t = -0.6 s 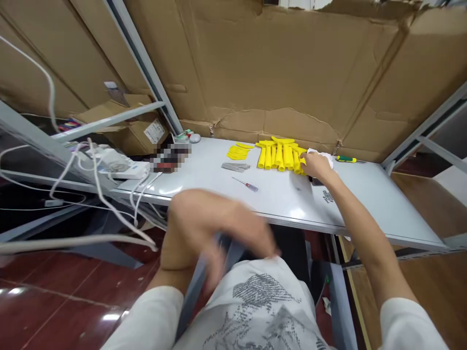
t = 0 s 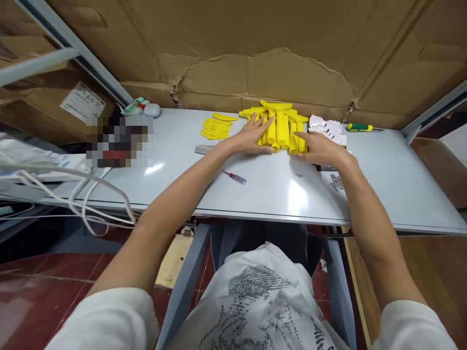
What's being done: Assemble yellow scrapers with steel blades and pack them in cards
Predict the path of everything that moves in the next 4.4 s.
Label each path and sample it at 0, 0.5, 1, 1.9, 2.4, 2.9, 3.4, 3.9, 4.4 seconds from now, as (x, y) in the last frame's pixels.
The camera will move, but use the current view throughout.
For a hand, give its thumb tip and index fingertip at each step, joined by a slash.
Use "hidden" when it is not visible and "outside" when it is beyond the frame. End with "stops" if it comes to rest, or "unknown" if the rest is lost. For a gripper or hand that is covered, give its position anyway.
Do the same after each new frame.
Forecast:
yellow scraper handle: (301, 138) (305, 133) (325, 98) (255, 109) (254, 109) (252, 110) (253, 112) (255, 115) (265, 123)
bunch of black-and-white packaging cards: (329, 158) (329, 158) (329, 158) (329, 149) (330, 137) (337, 116) (324, 126) stops
left hand: (273, 154)/(271, 117) (274, 154)/(270, 117) (280, 113)/(280, 115) (263, 106)/(263, 99) (262, 106)/(263, 99) (261, 111)/(263, 101) (262, 116)/(261, 117) (262, 119)/(264, 118) (266, 129)/(269, 118)
right hand: (294, 153)/(294, 132) (303, 145)/(301, 133) (332, 112)/(326, 98) (327, 162)/(328, 151) (332, 140)/(340, 137) (349, 114)/(336, 109) (295, 169)/(293, 167) (300, 159)/(301, 165) (321, 168)/(318, 174)

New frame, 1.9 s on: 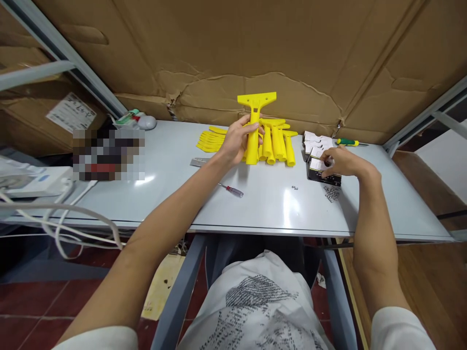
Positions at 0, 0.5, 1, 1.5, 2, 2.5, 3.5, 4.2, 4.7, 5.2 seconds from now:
small red-handled screwdriver: (231, 190) (231, 190) (231, 190) (231, 190) (231, 190) (231, 190) (320, 134) (266, 133) (222, 137) (191, 140)
yellow scraper handle: (254, 126) (253, 127) (251, 127) (252, 129) (254, 132) (263, 139) (266, 171) (260, 179) stops
bunch of black-and-white packaging cards: (322, 163) (323, 153) (328, 134) (318, 142) stops
left hand: (262, 124)/(262, 118) (261, 125)/(262, 118) (260, 129)/(262, 120) (260, 132)/(259, 134) (261, 136)/(262, 135) (264, 145)/(266, 135) (265, 177)/(271, 174) (274, 139)/(267, 140) unknown
right hand: (320, 175)/(321, 165) (325, 155)/(332, 153) (338, 132)/(327, 127) (292, 182)/(289, 180) (296, 173)/(297, 178) (316, 181)/(313, 186) (323, 150)/(318, 149) (272, 154)/(261, 149) (354, 127)/(344, 123) (309, 180)/(310, 176)

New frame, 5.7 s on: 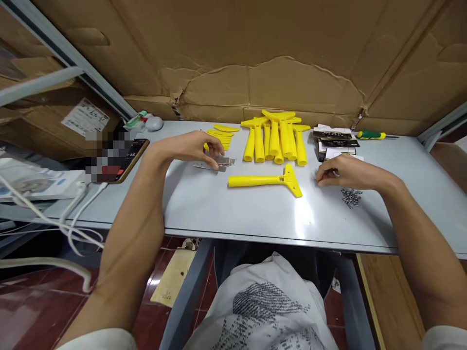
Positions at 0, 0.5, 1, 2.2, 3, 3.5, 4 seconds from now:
yellow scraper handle: (265, 181) (265, 181) (265, 181) (265, 181) (264, 173) (258, 188) (253, 193)
steel scraper blade: hidden (210, 153) (279, 165) (289, 164) (314, 136) (283, 159) (278, 163)
left hand: (221, 168)/(221, 157) (223, 150)/(218, 148) (277, 161)/(264, 151) (270, 164)/(274, 170) (276, 166)/(278, 163) (286, 172)/(280, 172) (285, 168)/(279, 172)
right hand: (318, 182)/(319, 183) (314, 157)/(312, 160) (282, 181)/(284, 172) (294, 171)/(295, 161) (319, 148)/(322, 139) (289, 168)/(295, 168) (285, 174)/(289, 176)

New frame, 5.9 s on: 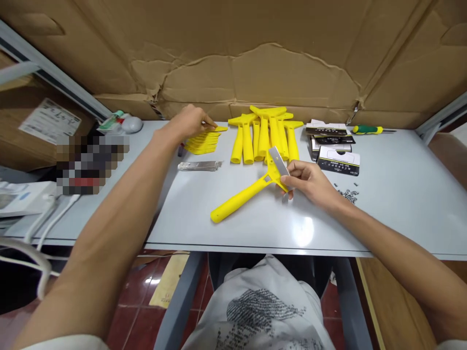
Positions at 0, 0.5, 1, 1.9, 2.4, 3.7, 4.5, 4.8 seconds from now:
yellow scraper handle: (250, 193) (246, 190) (246, 192) (244, 212) (243, 211) (239, 199) (243, 190) (243, 190)
yellow clamp plate: hidden hidden hidden (270, 170) (271, 172) (273, 170) (278, 183) (286, 195)
right hand: (276, 182)/(286, 181) (276, 185)/(288, 184) (275, 190)/(286, 185) (276, 200)/(275, 185) (275, 194)/(276, 185) (273, 187)/(271, 173) (278, 178)/(281, 178) (277, 177)/(284, 179)

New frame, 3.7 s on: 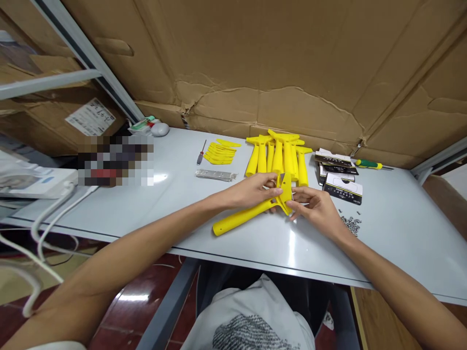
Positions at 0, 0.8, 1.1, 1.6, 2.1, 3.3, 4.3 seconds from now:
yellow scraper handle: (250, 212) (256, 204) (256, 204) (257, 200) (253, 191) (262, 200) (262, 200)
steel scraper blade: (290, 189) (292, 190) (290, 187) (285, 187) (278, 182) (286, 188) (294, 192)
yellow clamp plate: (286, 190) (289, 202) (295, 214) (292, 222) (284, 230) (288, 200) (285, 194)
left hand: (287, 194)/(286, 193) (290, 199)/(287, 200) (290, 198)/(288, 199) (284, 190)/(272, 196) (280, 183)/(264, 186) (282, 198)/(278, 202) (287, 206)/(279, 208)
right hand: (285, 205)/(282, 192) (290, 197)/(291, 198) (289, 197)/(293, 199) (288, 196)/(288, 194) (278, 231)/(281, 211) (286, 205)/(289, 201) (285, 200)/(296, 193)

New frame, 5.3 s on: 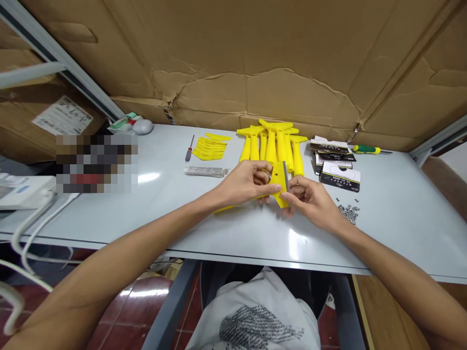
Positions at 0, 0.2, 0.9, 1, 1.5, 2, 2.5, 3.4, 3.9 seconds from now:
yellow scraper handle: (253, 195) (253, 194) (254, 194) (254, 194) (256, 196) (265, 206) (267, 207) (265, 205) (262, 198)
steel scraper blade: (286, 181) (286, 181) (285, 180) (284, 180) (288, 184) (297, 201) (299, 203) (296, 204) (290, 193)
yellow clamp plate: (279, 185) (279, 183) (278, 181) (278, 182) (280, 186) (289, 202) (290, 204) (287, 204) (282, 193)
small dark screw: hidden hidden hidden hidden hidden hidden hidden (287, 196) (282, 186)
left hand: (286, 193)/(273, 186) (285, 192)/(271, 185) (281, 186)/(268, 188) (281, 187)/(268, 184) (283, 191)/(271, 174) (292, 209)/(283, 188) (290, 211)/(283, 190) (289, 210)/(285, 191) (285, 199)/(282, 187)
right hand: (278, 197)/(288, 196) (284, 188)/(284, 188) (343, 184)/(347, 188) (342, 197)/(343, 199) (308, 191)/(310, 190) (293, 198)/(290, 188) (289, 198)/(291, 189) (294, 194)/(294, 182) (358, 168)/(356, 169)

